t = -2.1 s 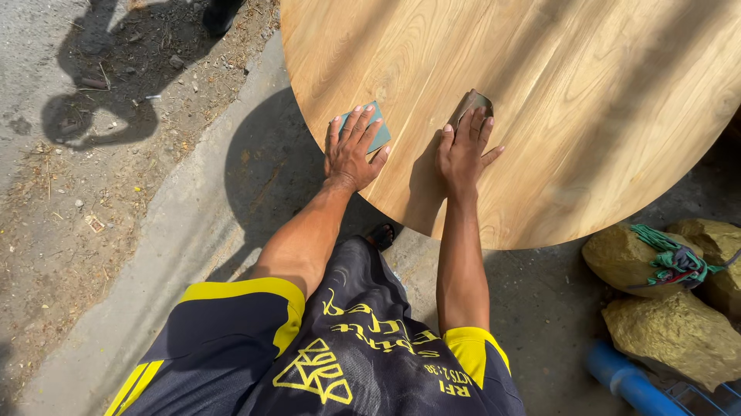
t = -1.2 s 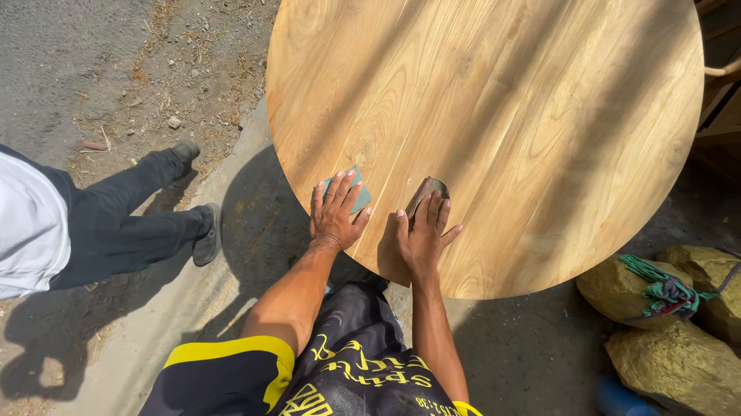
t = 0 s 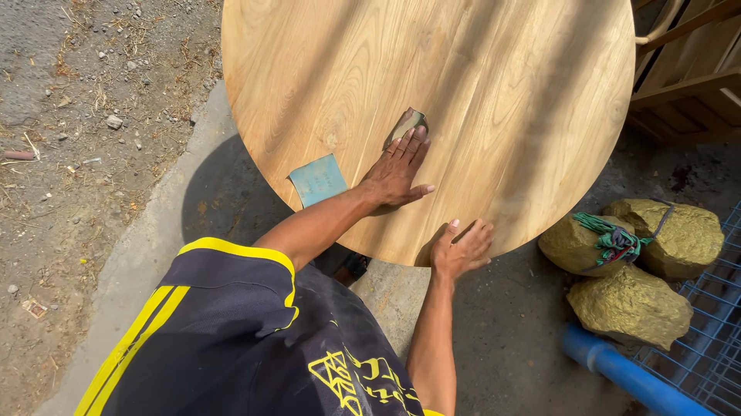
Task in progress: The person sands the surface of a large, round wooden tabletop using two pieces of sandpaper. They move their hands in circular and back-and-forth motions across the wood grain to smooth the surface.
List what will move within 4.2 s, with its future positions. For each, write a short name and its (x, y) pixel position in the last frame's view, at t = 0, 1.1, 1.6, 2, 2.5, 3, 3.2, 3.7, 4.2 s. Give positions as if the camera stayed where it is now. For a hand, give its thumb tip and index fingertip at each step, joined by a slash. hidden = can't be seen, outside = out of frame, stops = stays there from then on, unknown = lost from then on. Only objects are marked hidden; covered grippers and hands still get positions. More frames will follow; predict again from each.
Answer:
worn folded beige-brown sandpaper: (406, 129) (422, 66) (417, 82) (428, 46) (433, 27) (432, 25) (417, 72) (419, 75) (425, 57)
left hand: (433, 192)/(427, 143) (448, 120)/(439, 79) (448, 137)/(433, 97) (460, 90)/(445, 61) (462, 72)/(451, 42) (465, 75)/(447, 39) (443, 124)/(432, 77) (442, 121)/(434, 79) (452, 99)/(441, 63)

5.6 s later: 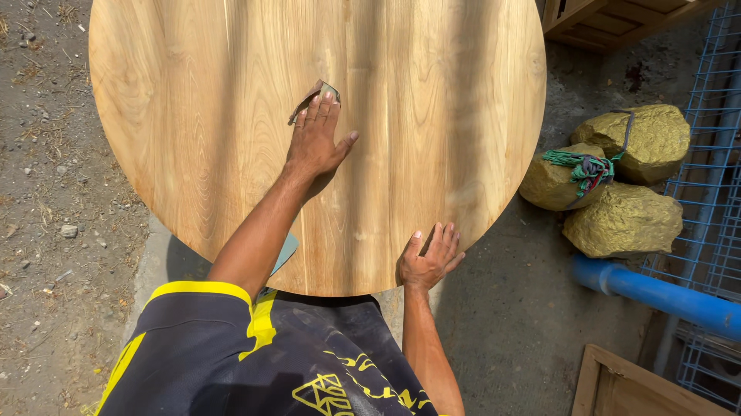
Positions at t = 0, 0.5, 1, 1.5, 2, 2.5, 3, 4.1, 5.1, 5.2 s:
blue-green square sandpaper sheet: (284, 251) (284, 251) (284, 251) (284, 251) (284, 251) (284, 251) (284, 251) (284, 251) (372, 156) (374, 204)
worn folded beige-brown sandpaper: (316, 102) (313, 120) (316, 133) (312, 87) (312, 72) (310, 80) (349, 198) (255, 180) (254, 203) (254, 204)
left hand: (357, 133)/(335, 104) (358, 151)/(333, 122) (357, 166)/(334, 135) (360, 119)/(331, 86) (361, 99)/(333, 74) (355, 112)/(331, 83) (377, 250)/(369, 206) (259, 196)/(269, 179) (308, 219)/(278, 200) (307, 217)/(271, 201)
right hand: (417, 235)/(438, 226) (416, 235)/(437, 226) (418, 236)/(437, 227) (418, 235)/(438, 226) (417, 235)/(437, 225) (418, 234)/(438, 226) (416, 235)/(437, 228) (300, 242)/(314, 222) (348, 172)/(365, 138) (353, 227)/(365, 190)

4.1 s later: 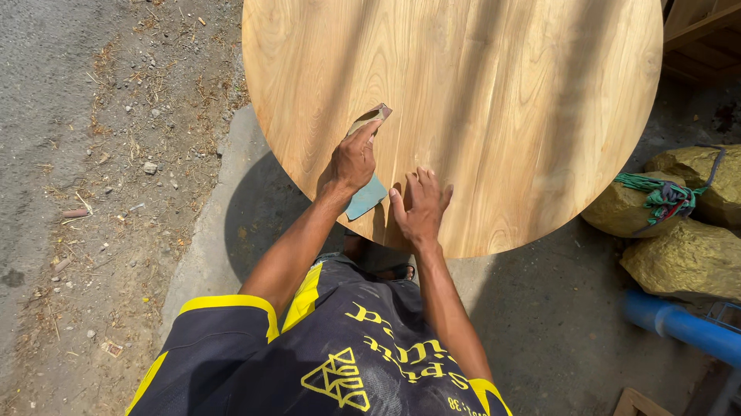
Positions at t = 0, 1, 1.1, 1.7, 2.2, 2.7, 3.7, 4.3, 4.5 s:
blue-green square sandpaper sheet: (364, 198) (477, 121) (469, 167) (485, 194) (500, 183) (522, 160) (549, 157) (535, 185) (512, 246)
worn folded beige-brown sandpaper: (368, 121) (360, 144) (360, 145) (362, 144) (363, 145) (363, 144) (369, 145) (409, 211) (418, 225)
left hand: (367, 138)/(380, 123) (404, 169)/(380, 147) (404, 168)/(376, 146) (400, 166)/(376, 146) (399, 168)/(377, 148) (399, 166)/(376, 147) (400, 167)/(379, 148) (455, 231)/(423, 212) (466, 249)/(434, 227)
right hand: (392, 190)/(408, 174) (450, 133)/(470, 106) (443, 186)/(461, 154) (458, 213)/(476, 181) (474, 199)/(492, 168) (493, 172)/(514, 144) (516, 165)/(544, 140) (504, 196)/(528, 170) (484, 256)/(505, 227)

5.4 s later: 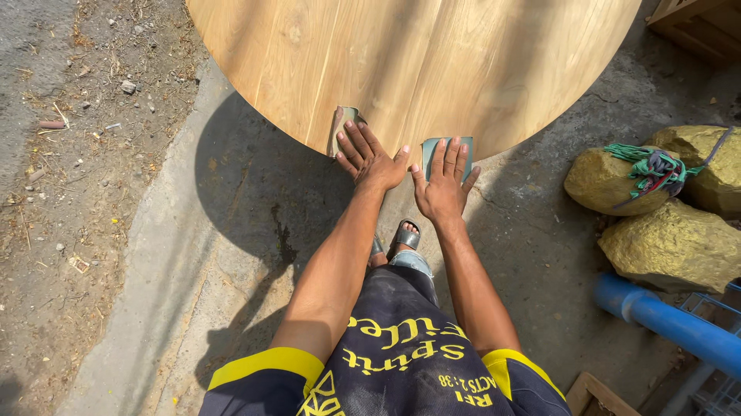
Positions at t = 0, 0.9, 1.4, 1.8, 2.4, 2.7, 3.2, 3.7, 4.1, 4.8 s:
blue-green square sandpaper sheet: (447, 161) (482, 67) outside (492, 12) outside (486, 27) (491, 1) outside outside outside
left hand: (406, 146)/(361, 125) (401, 117)/(357, 122) stops
right hand: (414, 167)/(442, 143) (451, 75)/(474, 52) outside (459, 21)/outside outside (455, 38)/(475, 16) (457, 14)/outside outside outside outside

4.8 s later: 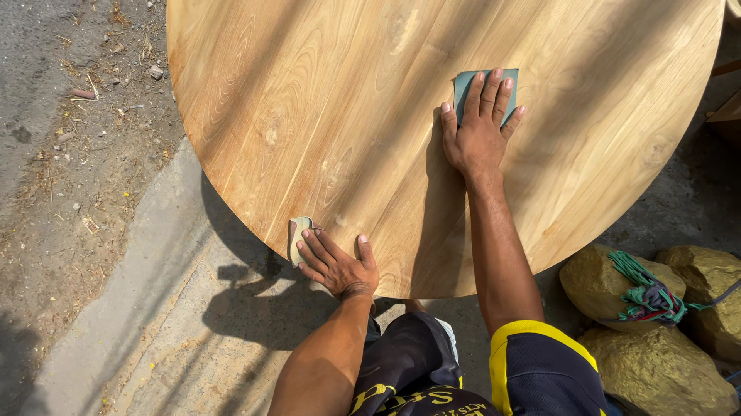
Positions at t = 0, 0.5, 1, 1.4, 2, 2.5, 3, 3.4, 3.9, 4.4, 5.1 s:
blue-green square sandpaper sheet: (485, 97) (488, 77) (496, 66) (441, 156) (452, 143) (437, 182) (442, 192) (462, 165) (476, 127) (497, 92) (458, 130)
right hand: (447, 105)/(481, 75) (447, 83)/(480, 57) (456, 72)/(489, 44) (407, 170)/(434, 140) (418, 154)/(448, 124) (403, 190)/(432, 163) (409, 205)/(437, 176) (425, 177)/(456, 146) (438, 135)/(469, 106) (459, 95)/(492, 69) (419, 140)/(452, 110)

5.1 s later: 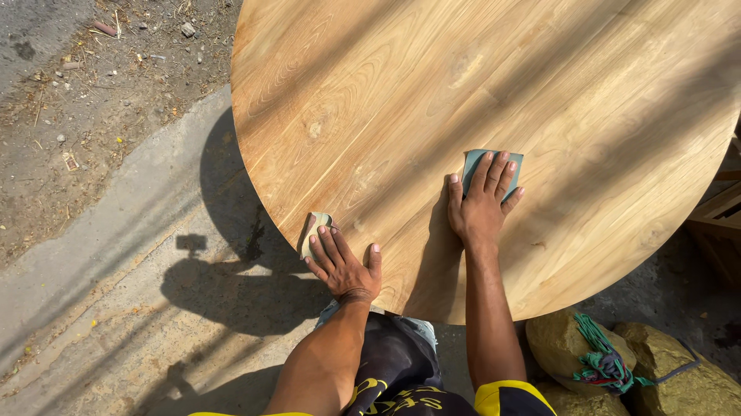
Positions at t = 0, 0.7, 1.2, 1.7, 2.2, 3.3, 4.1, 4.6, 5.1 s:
blue-green square sandpaper sheet: (492, 176) (450, 219) (452, 245) (452, 245) (452, 245) (452, 245) (499, 210) (447, 364) outside
worn folded beige-brown sandpaper: (316, 235) (318, 235) (322, 246) (385, 260) (488, 137) (455, 155) (450, 150) (419, 201) (401, 246)
left hand: (376, 244)/(332, 228) (375, 248)/(333, 230) (371, 269)/(342, 242) (401, 305)/(394, 280) (490, 182)/(503, 146) (457, 212)/(468, 169) (456, 203)/(464, 164) (425, 256)/(437, 214) (415, 296)/(423, 253)
right hand: (454, 174)/(488, 155) (420, 221)/(446, 200) outside unknown

